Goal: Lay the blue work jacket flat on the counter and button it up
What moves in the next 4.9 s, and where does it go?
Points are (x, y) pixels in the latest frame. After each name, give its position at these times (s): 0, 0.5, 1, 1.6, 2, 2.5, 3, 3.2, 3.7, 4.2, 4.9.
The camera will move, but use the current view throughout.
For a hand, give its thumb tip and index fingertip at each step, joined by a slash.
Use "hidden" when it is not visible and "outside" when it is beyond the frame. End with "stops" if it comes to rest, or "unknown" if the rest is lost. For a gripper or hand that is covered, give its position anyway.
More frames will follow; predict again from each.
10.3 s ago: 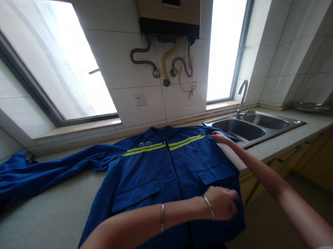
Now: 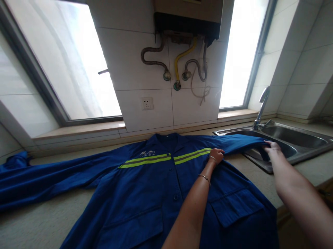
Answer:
left hand: (220, 155)/(225, 152) (222, 154)/(227, 153) (206, 148)/(212, 145) (171, 159)/(165, 154) (166, 156)/(167, 157) (169, 156)/(166, 157) (167, 154)/(166, 157) (168, 153)/(166, 155) unknown

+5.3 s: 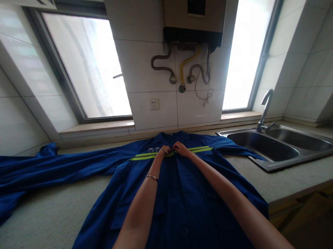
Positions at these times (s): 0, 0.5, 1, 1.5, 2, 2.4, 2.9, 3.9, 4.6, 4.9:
left hand: (173, 151)/(171, 151) (172, 153)/(173, 152) (172, 150)/(173, 152) (173, 151)/(174, 152) (172, 151)/(174, 149) (174, 152)/(172, 148) (174, 152)/(173, 149) (176, 145)/(177, 144) (178, 150)/(178, 154) (170, 153)/(171, 152)
right hand: (175, 148)/(174, 149) (177, 151)/(175, 151) (176, 148)/(175, 148) (175, 149)/(174, 148) (175, 149)/(174, 148) (176, 150)/(174, 149) (178, 150)/(176, 149) (181, 145)/(181, 141) (179, 149)/(178, 149) (179, 150)/(178, 148)

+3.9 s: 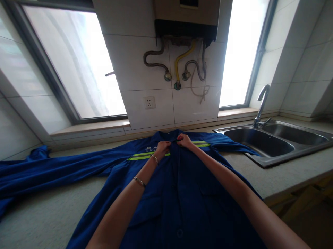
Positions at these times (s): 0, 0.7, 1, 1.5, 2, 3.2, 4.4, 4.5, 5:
left hand: (172, 144)/(173, 143) (174, 149)/(175, 153) (166, 152)/(167, 151) (170, 150)/(170, 152) (171, 149)/(172, 150) (172, 149)/(173, 150) (170, 151)/(172, 151) (171, 151)/(172, 153) (172, 144)/(172, 145)
right hand: (177, 143)/(177, 140) (175, 148)/(175, 148) (175, 149)/(174, 147) (177, 150)/(175, 147) (177, 147)/(176, 143) (177, 149)/(174, 145) (174, 148)/(174, 148) (174, 149)/(174, 148) (177, 145)/(176, 143)

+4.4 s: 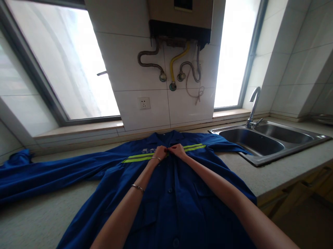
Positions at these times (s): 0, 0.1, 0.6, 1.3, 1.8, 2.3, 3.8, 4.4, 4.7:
left hand: (166, 153)/(167, 152) (166, 153)/(167, 154) (167, 145)/(167, 147) stops
right hand: (169, 149)/(169, 149) (169, 150)/(169, 150) (173, 146)/(171, 144) (173, 148)/(171, 144) (173, 147)/(172, 145) (174, 145)/(174, 143) (173, 144)/(171, 148) stops

